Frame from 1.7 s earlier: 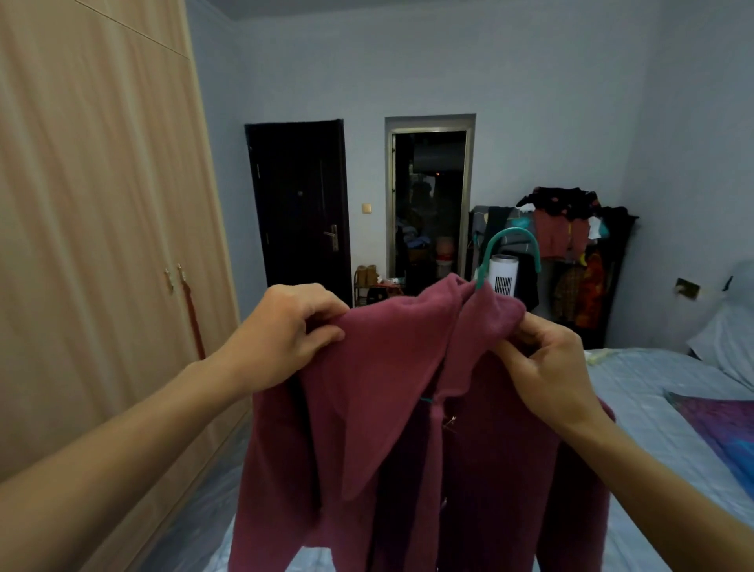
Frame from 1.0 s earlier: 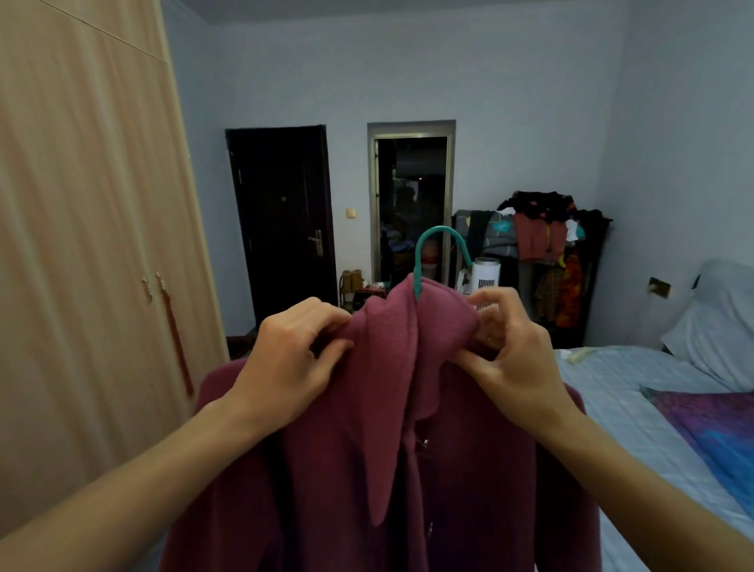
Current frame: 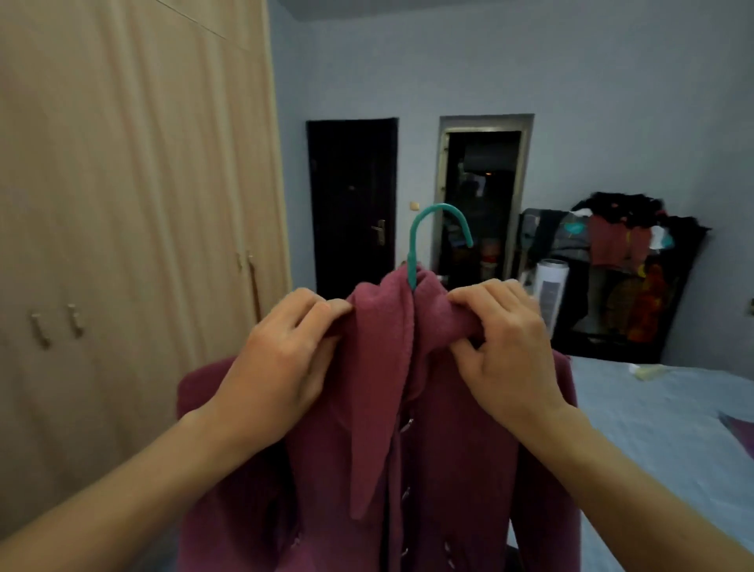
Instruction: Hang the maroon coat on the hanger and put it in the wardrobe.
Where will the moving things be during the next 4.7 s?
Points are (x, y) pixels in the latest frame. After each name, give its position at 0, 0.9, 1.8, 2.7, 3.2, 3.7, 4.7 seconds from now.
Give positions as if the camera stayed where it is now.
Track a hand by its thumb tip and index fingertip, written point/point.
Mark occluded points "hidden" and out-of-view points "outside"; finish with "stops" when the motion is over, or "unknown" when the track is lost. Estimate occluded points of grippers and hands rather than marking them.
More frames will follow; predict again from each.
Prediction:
maroon coat: (389, 448) outside outside outside hidden hidden hidden
teal plastic hanger: (413, 242) outside outside outside hidden hidden hidden
left hand: (333, 331)/(347, 308) outside outside outside unknown
right hand: (450, 329)/(447, 301) outside outside outside unknown

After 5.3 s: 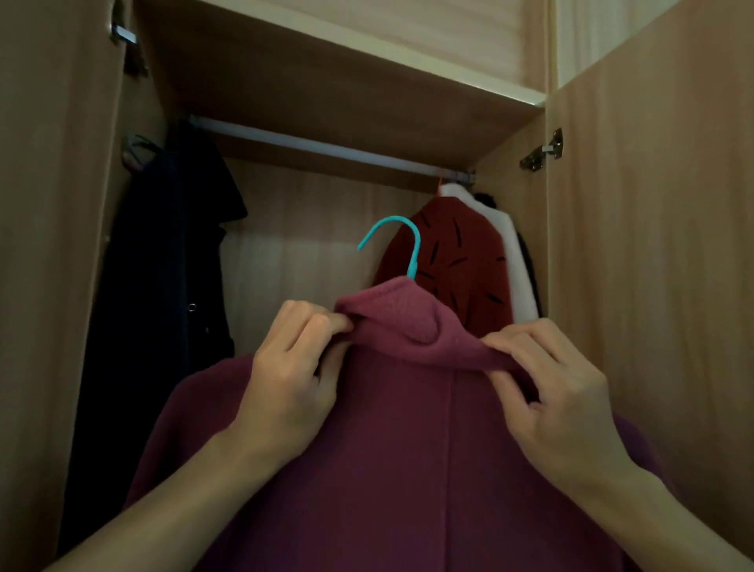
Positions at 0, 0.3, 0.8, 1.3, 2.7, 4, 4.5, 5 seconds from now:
maroon coat: (395, 460) (408, 396) (411, 319) (394, 295) (429, 269) (442, 300) (443, 305) (435, 314)
teal plastic hanger: (416, 248) (414, 234) (411, 202) (397, 184) (420, 170) (442, 177) stops
left hand: (339, 335)/(341, 329) (355, 298)/(358, 290) (372, 250)/(376, 243) (363, 227)/(368, 222) (403, 210)/(406, 202) (404, 303)/(387, 285) (417, 308)/(403, 295) (402, 328)/(393, 311)
right hand: (497, 360)/(487, 340) (471, 324)/(464, 309) (450, 274)/(444, 260) (428, 238)/(422, 227) (429, 208)/(429, 195) (414, 305)/(421, 270) (424, 317)/(428, 283) (410, 328)/(414, 297)

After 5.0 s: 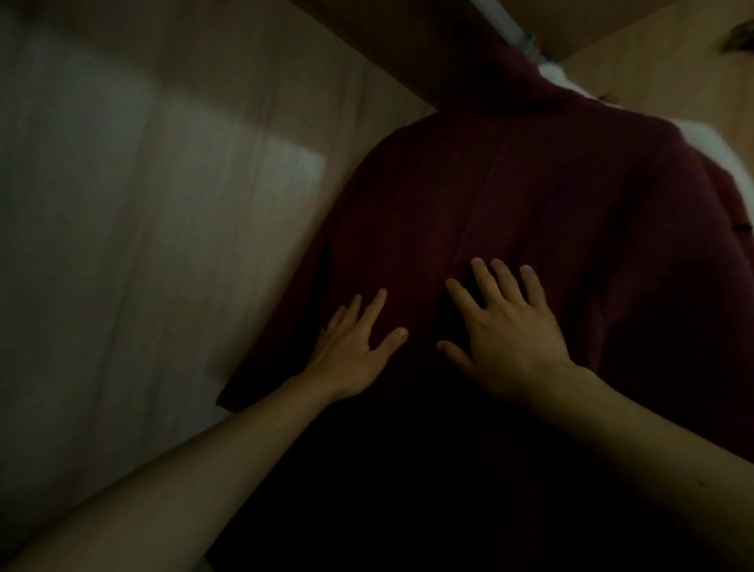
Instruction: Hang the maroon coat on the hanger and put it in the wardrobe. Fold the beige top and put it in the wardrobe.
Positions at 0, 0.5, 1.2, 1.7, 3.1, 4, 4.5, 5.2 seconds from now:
maroon coat: (483, 313) (576, 353) (576, 353) (576, 353) (576, 353) hidden hidden hidden
left hand: (405, 330)/(382, 289) (431, 357)/(395, 292) outside/(443, 444) unknown
right hand: (433, 336)/(448, 268) (468, 362)/(492, 277) outside/(652, 413) unknown

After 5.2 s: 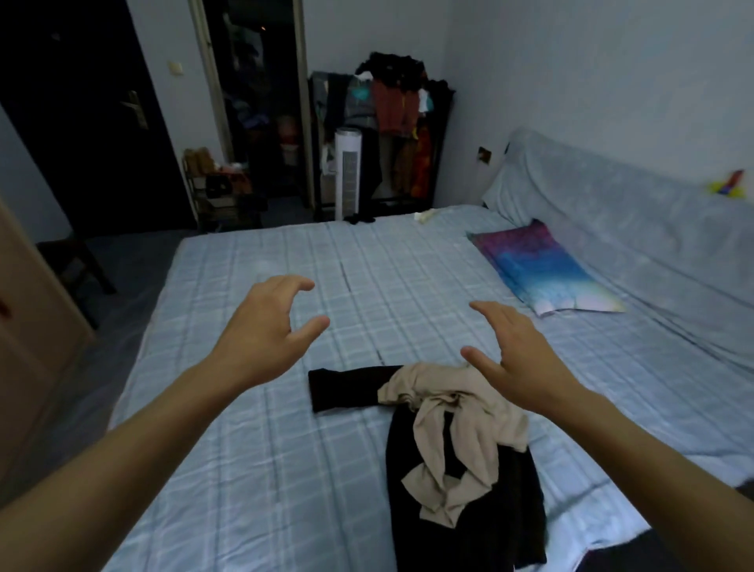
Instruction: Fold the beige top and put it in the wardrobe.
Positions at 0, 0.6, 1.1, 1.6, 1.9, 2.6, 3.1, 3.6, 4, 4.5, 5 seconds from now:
beige top: (457, 425) (457, 425) (457, 425) (454, 417) (455, 417) (450, 367) (424, 305) (394, 300) (300, 318) (97, 343) (91, 336)
left hand: (325, 317)/(310, 284) (457, 333)/(444, 315) (473, 372)/(463, 359) (445, 398)/(439, 388) (438, 392)/(438, 391) (428, 310)/(431, 309) (391, 223)/(395, 221) (348, 195)/(354, 190) (260, 167)/(269, 164) (102, 175)/(108, 164) (62, 157)/(55, 143)
right hand: (464, 347)/(472, 301) (530, 336)/(533, 310) (527, 377)/(526, 357) (464, 397)/(463, 377) (467, 395)/(463, 392) (467, 323)/(461, 317) (442, 240)/(435, 239) (393, 219)/(389, 222) (310, 219)/(304, 222) (159, 225)/(153, 218) (125, 249)/(123, 251)

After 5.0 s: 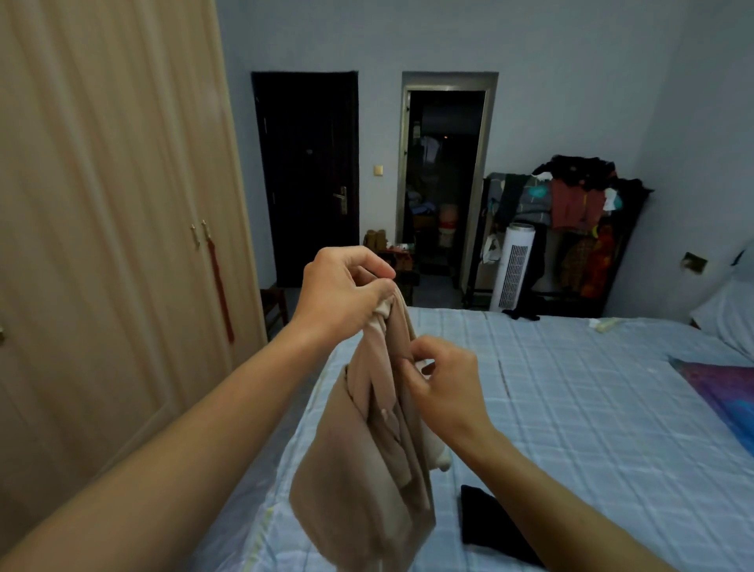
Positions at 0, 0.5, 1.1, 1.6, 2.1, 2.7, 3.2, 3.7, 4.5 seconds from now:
beige top: (371, 442) (413, 422) (481, 430) (476, 427) (462, 395) (455, 409) (476, 447) (476, 449) (429, 381)
left hand: (390, 286)/(393, 278) (402, 333)/(398, 317) (487, 378)/(451, 341) (414, 363)/(410, 362) (344, 353)/(348, 348) (337, 311)/(329, 316) (471, 373)/(458, 333) (454, 303)/(458, 309) (369, 275)/(370, 278)
right hand: (399, 359)/(399, 362) (461, 289)/(456, 293) (481, 276)/(478, 285) (514, 282)/(509, 287) (556, 267)/(551, 272) (558, 306)/(556, 310) (488, 319)/(492, 323) (490, 346)/(489, 367) (527, 331)/(523, 333)

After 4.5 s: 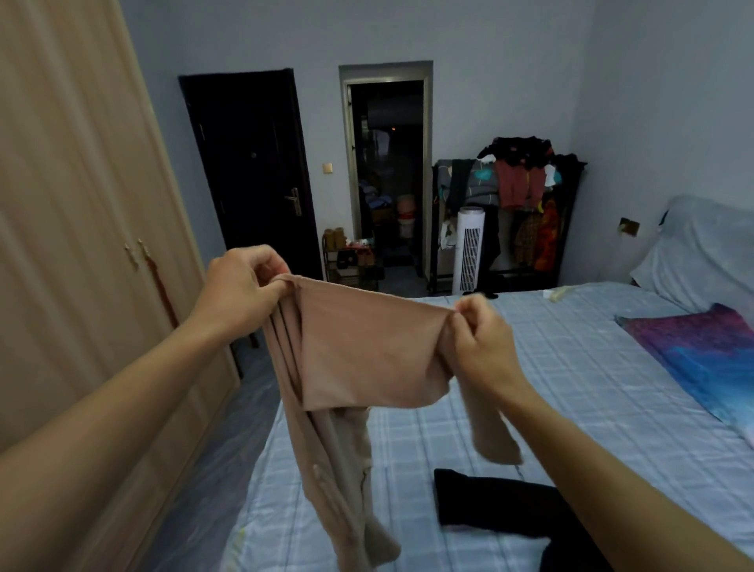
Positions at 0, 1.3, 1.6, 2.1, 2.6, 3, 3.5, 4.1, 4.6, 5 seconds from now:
beige top: (359, 377) (397, 443) (369, 416) (385, 425) (420, 431) (405, 435) (388, 449) (362, 419) (374, 418) (430, 394)
left hand: (290, 277)/(289, 281) (376, 317)/(383, 309) (357, 286)/(375, 282) (282, 323)/(297, 317) (404, 334)/(387, 306) (405, 323)/(404, 296) (380, 277)/(373, 285) (317, 238)/(311, 244) (257, 300)/(272, 305) (388, 417)/(368, 330)
right hand: (455, 313)/(451, 315) (414, 371)/(417, 358) (409, 431)/(411, 424) (430, 316)/(431, 328) (394, 296)/(392, 308) (399, 285)/(398, 300) (396, 359)/(397, 343) (406, 428)/(407, 428) (428, 297)/(417, 296) (399, 258)/(393, 261)

